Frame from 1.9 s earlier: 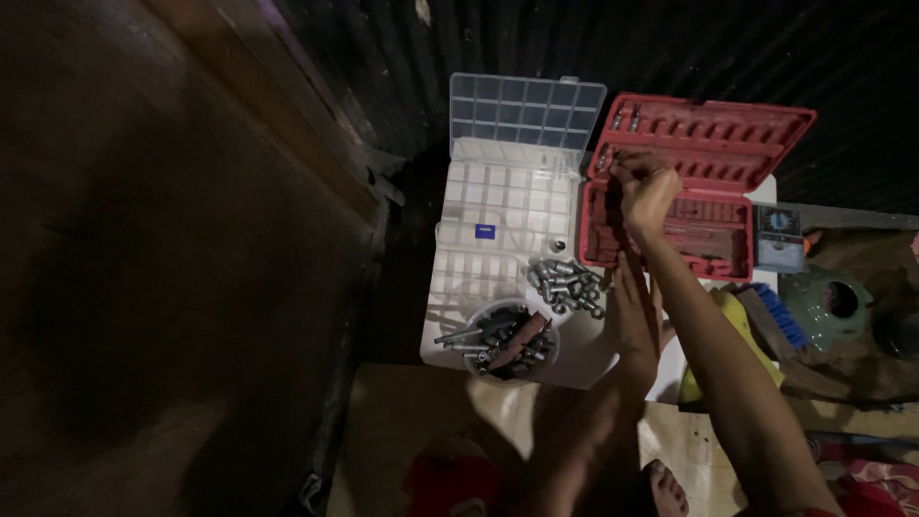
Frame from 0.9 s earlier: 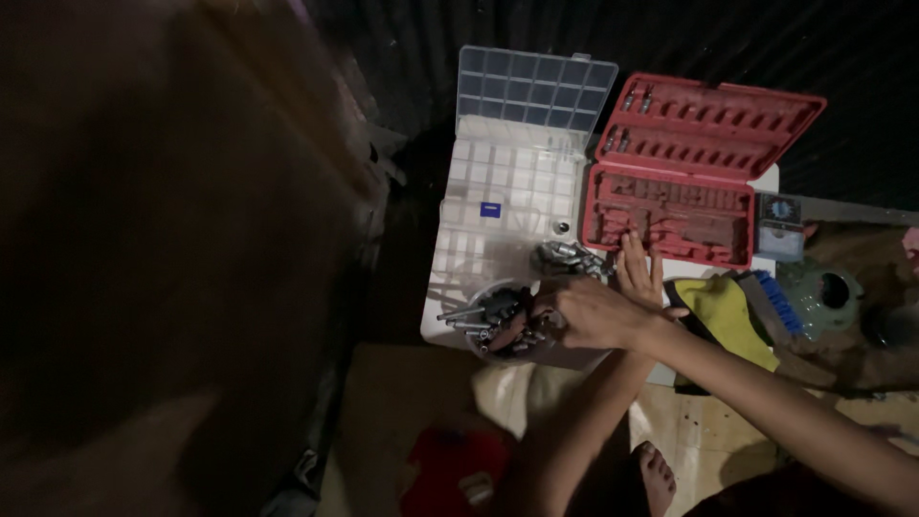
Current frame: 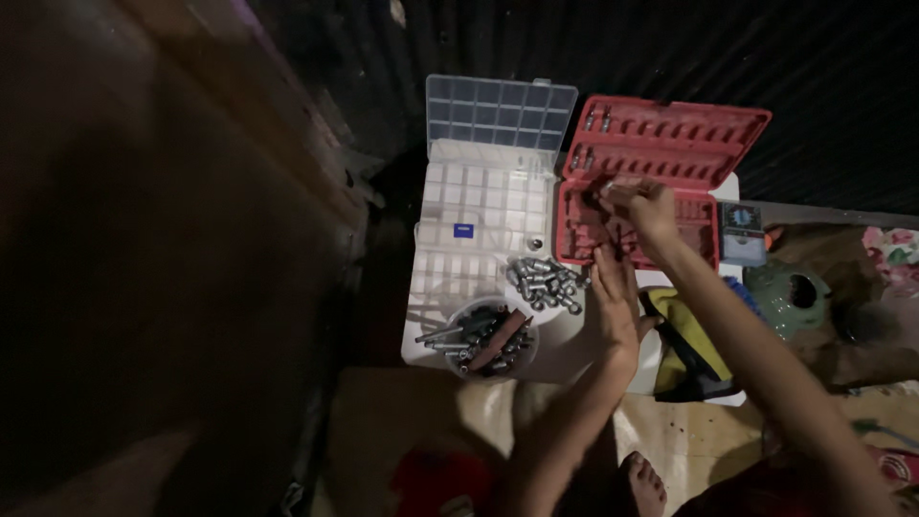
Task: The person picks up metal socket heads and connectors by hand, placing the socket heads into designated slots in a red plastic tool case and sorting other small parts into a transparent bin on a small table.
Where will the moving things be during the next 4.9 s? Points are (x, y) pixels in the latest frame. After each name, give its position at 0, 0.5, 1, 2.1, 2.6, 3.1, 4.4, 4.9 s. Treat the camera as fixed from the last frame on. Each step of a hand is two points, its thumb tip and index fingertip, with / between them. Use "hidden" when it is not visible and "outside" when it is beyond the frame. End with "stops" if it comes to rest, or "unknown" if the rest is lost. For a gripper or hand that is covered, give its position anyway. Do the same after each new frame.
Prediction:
small chrome bit socket: (607, 188) (599, 162) stops
small chrome bit socket: hidden hidden hidden hidden (560, 257) (641, 187) (616, 167) (613, 164)
left hand: (653, 317)/(625, 256) (652, 320)/(621, 256) (648, 312)/(624, 255) (676, 321)/(617, 255) (629, 298)/(613, 253) (658, 319)/(622, 257) stops
right hand: (610, 193)/(609, 190) (598, 168)/(610, 172) (603, 170)/(606, 169) (553, 332)/(548, 328) (582, 256)/(584, 243) (647, 184)/(659, 182) (618, 167)/(630, 173) (611, 172)/(624, 184)

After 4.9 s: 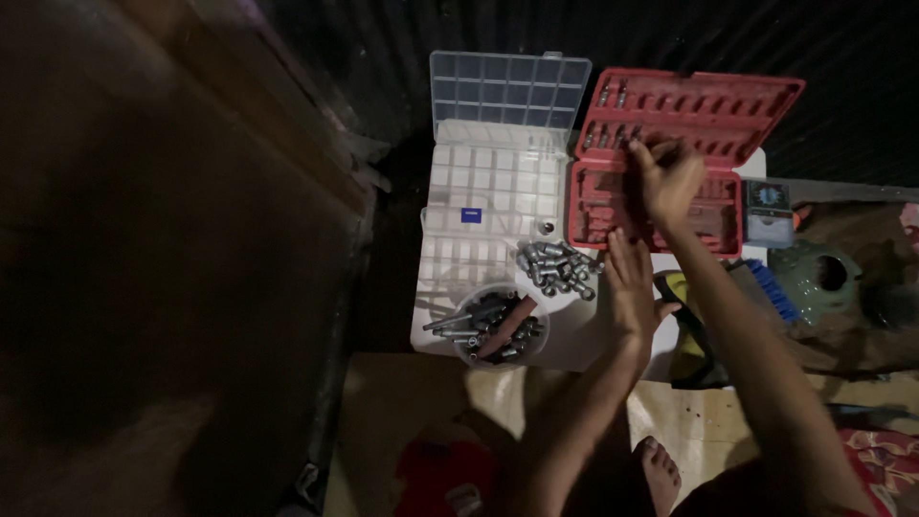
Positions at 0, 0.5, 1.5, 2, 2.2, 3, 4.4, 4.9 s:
chrome socket with dark bit: hidden hidden (556, 292) (586, 242) (599, 211) (644, 100) (641, 93) (641, 93)
left hand: (680, 303)/(640, 239) (676, 288)/(636, 237) (657, 277)/(635, 244) (666, 292)/(645, 249) (676, 301)/(639, 239) (682, 303)/(640, 239) (689, 304)/(640, 239) (682, 305)/(637, 242)
right hand: (631, 148)/(644, 161) (547, 330)/(536, 318) (572, 291)/(564, 273) (600, 223)/(594, 208) (651, 149)/(654, 146) (649, 102)/(660, 99) (565, 333)/(558, 317) (568, 311)/(553, 301)

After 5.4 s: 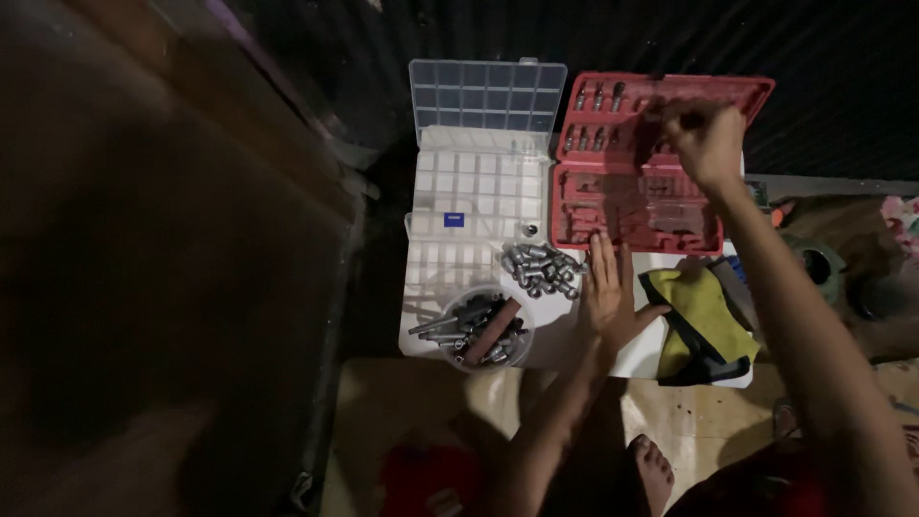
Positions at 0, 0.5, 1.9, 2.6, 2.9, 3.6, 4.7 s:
small chrome bit socket: (649, 116) (647, 121) (628, 148) stops
chrome socket with dark bit: hidden hidden hidden hidden hidden (638, 140) (636, 102)
right hand: (670, 120)/(662, 123) (653, 116)/(656, 114) (629, 149)/(645, 148) (558, 252)/(535, 246) (532, 328)/(536, 332) (654, 151)/(645, 149) (638, 109)/(647, 119)

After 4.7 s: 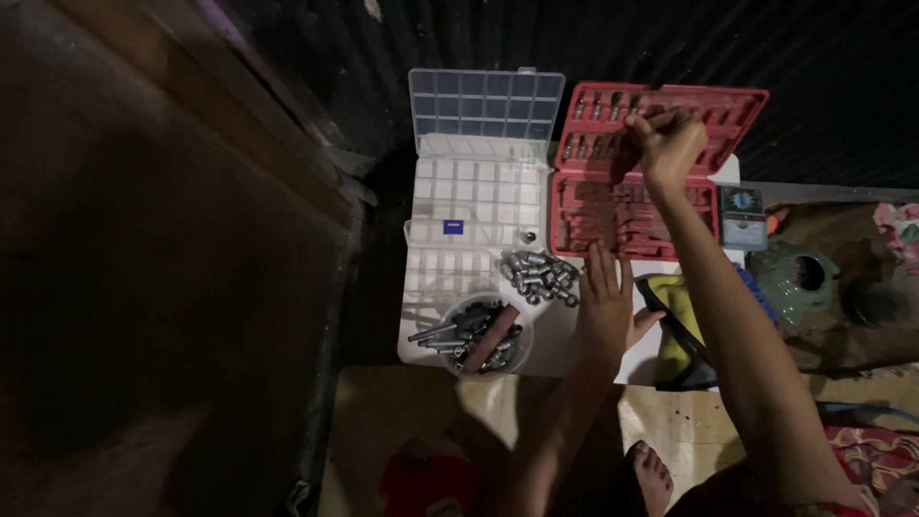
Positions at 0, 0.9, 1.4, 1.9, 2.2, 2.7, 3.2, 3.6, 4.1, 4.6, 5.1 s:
wide chrome socket: hidden hidden (520, 321) (550, 302) (554, 312) (638, 353) (676, 376) (682, 391) (673, 398) (661, 382) hidden
left hand: (664, 312)/(618, 252) (670, 312)/(621, 252) (671, 317)/(621, 254) (661, 310)/(626, 254) (655, 304)/(626, 254) (647, 295)/(627, 253) (655, 301)/(624, 249) (667, 311)/(621, 248) stops
right hand: (635, 116)/(644, 126) (533, 336)/(532, 325) (529, 329)/(525, 320) (561, 294)/(541, 287) (566, 312)/(536, 298) (658, 348)/(612, 314) (706, 380)/(659, 348) (717, 380)/(658, 347) (693, 383)/(658, 367) (675, 369)/(641, 346) (632, 368)/(586, 306)

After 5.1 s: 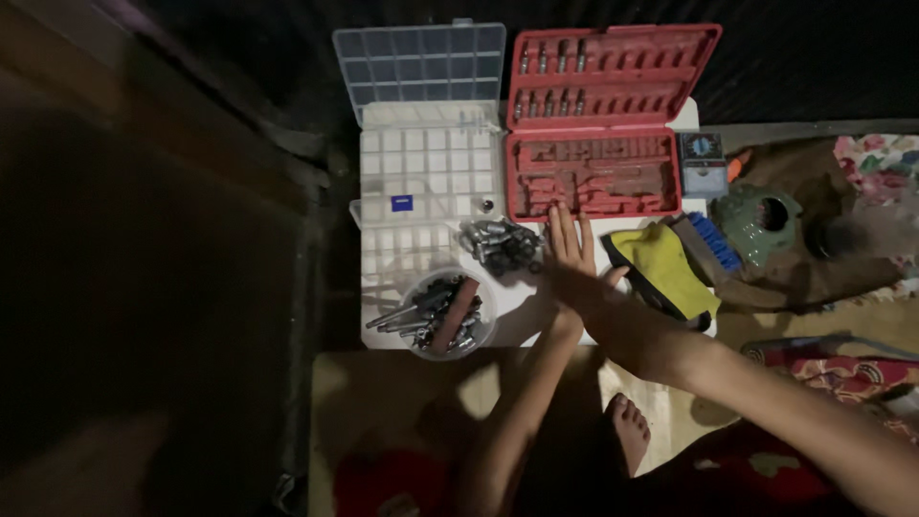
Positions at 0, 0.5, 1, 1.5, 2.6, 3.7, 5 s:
right hand: (596, 329)/(548, 271) (616, 320)/(608, 308) (633, 289)/(607, 254) (661, 226)/(679, 163) (635, 218)/(641, 146) (622, 149)/(631, 147) (482, 296)/(458, 287)

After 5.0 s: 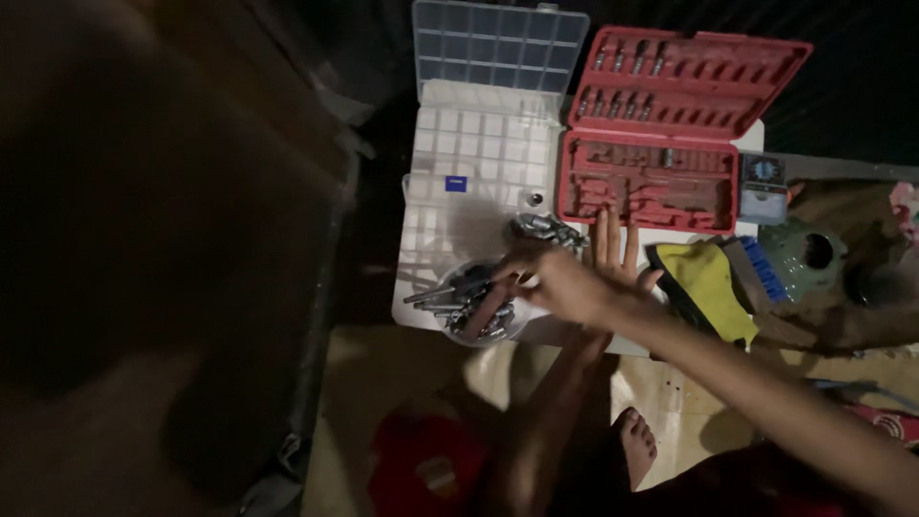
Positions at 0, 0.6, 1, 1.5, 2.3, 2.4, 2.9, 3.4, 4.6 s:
chrome socket with dark bit: hidden hidden (615, 137) (685, 58) stops
right hand: (516, 285)/(493, 273) (509, 299)/(503, 301) (646, 143)/(631, 138) (682, 62)/(691, 55) (679, 74)/(678, 79) (678, 73)/(677, 79) (673, 80)/(683, 94) (522, 279)/(496, 266) (509, 285)/(491, 269)

